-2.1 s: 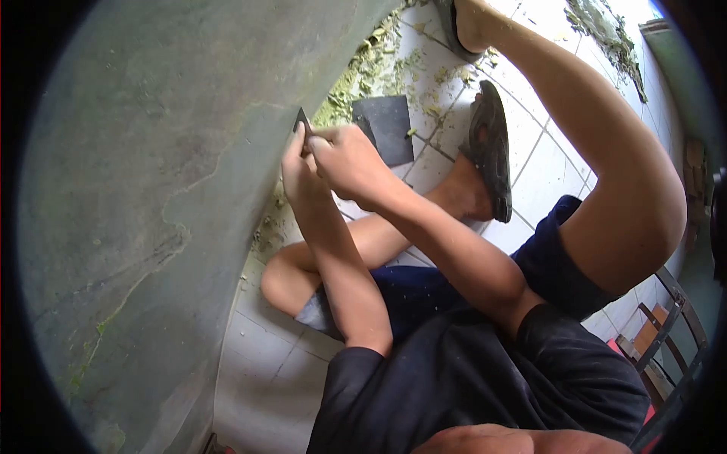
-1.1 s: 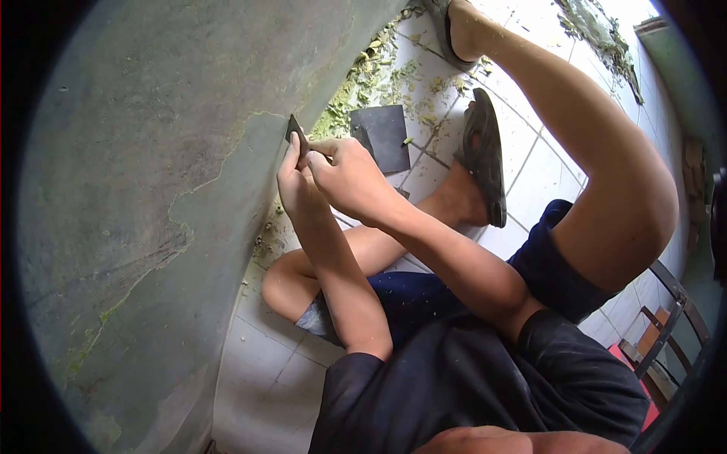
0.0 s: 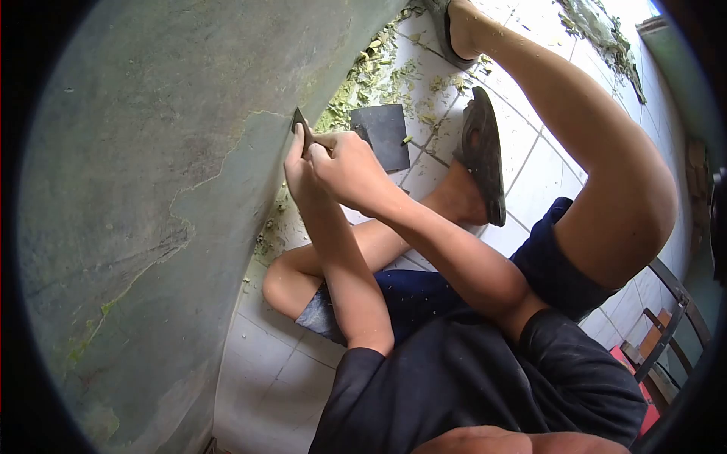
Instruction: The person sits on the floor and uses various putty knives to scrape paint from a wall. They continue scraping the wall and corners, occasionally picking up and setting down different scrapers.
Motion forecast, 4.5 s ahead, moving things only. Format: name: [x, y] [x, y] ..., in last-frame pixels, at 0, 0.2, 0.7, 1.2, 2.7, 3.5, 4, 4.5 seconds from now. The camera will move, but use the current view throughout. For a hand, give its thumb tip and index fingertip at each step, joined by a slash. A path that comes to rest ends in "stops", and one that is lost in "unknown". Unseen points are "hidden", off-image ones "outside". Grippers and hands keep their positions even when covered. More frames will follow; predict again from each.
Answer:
putty knife with orange handle: [303, 129] [307, 127] [303, 128] [304, 138] [308, 130] [312, 122] [317, 117] [327, 107]
left hand: [297, 126]/[311, 122] [301, 125]/[315, 122] [298, 128]/[312, 123] [297, 136]/[311, 132] [302, 126]/[317, 122] [302, 115]/[316, 110] [310, 110]/[324, 108] [317, 103]/[330, 103]
right hand: [316, 141]/[312, 147] [319, 142]/[316, 147] [317, 144]/[313, 151] [314, 151]/[312, 161] [318, 143]/[316, 150] [322, 132]/[323, 138] [328, 130]/[327, 136] [332, 117]/[335, 128]

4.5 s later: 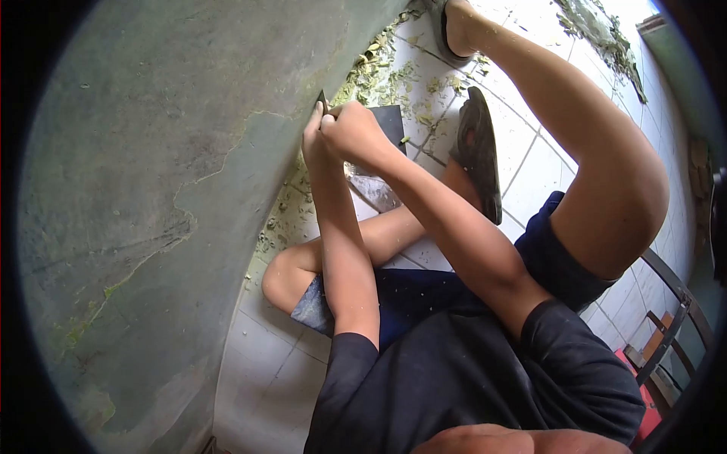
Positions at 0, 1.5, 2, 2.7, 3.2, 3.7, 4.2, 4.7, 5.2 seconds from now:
putty knife with orange handle: [325, 108] [329, 93] [337, 91] [331, 123] [305, 143] [313, 143] [327, 137] [335, 140] [302, 183]
wide scraper with pale wooden handle: [371, 190] [371, 190] [371, 190] [371, 190] [371, 190] [371, 190] [371, 190] [371, 190] [332, 170]
left hand: [316, 104]/[329, 104] [323, 92]/[336, 89] [329, 90]/[337, 87] [330, 115]/[337, 123] [308, 131]/[324, 147] [313, 135]/[313, 134] [329, 137]/[326, 137] [315, 138]/[313, 137] [290, 165]/[289, 171]
right hand: [329, 117]/[332, 127] [338, 105]/[340, 114] [344, 99]/[345, 109] [342, 134]/[348, 148] [318, 160]/[337, 139] [332, 158]/[343, 142] [345, 147]/[352, 143] [352, 153]/[364, 142] [334, 180]/[338, 153]

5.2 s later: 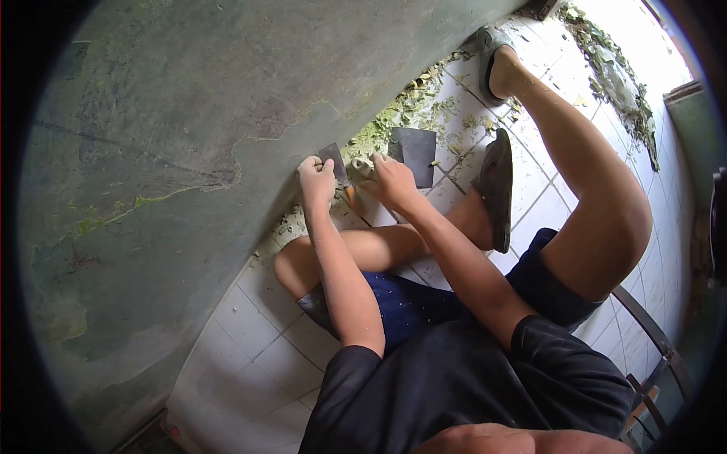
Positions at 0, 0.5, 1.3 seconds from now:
putty knife with orange handle: [340, 176] [359, 185] [349, 162]
wide scraper with pale wooden handle: [368, 173] [394, 143] [378, 119]
left hand: [331, 159]/[328, 165] [351, 163]/[344, 165] [377, 121]/[394, 117]
right hand: [366, 183]/[375, 160] [394, 141]/[397, 123] [389, 137]/[394, 137]

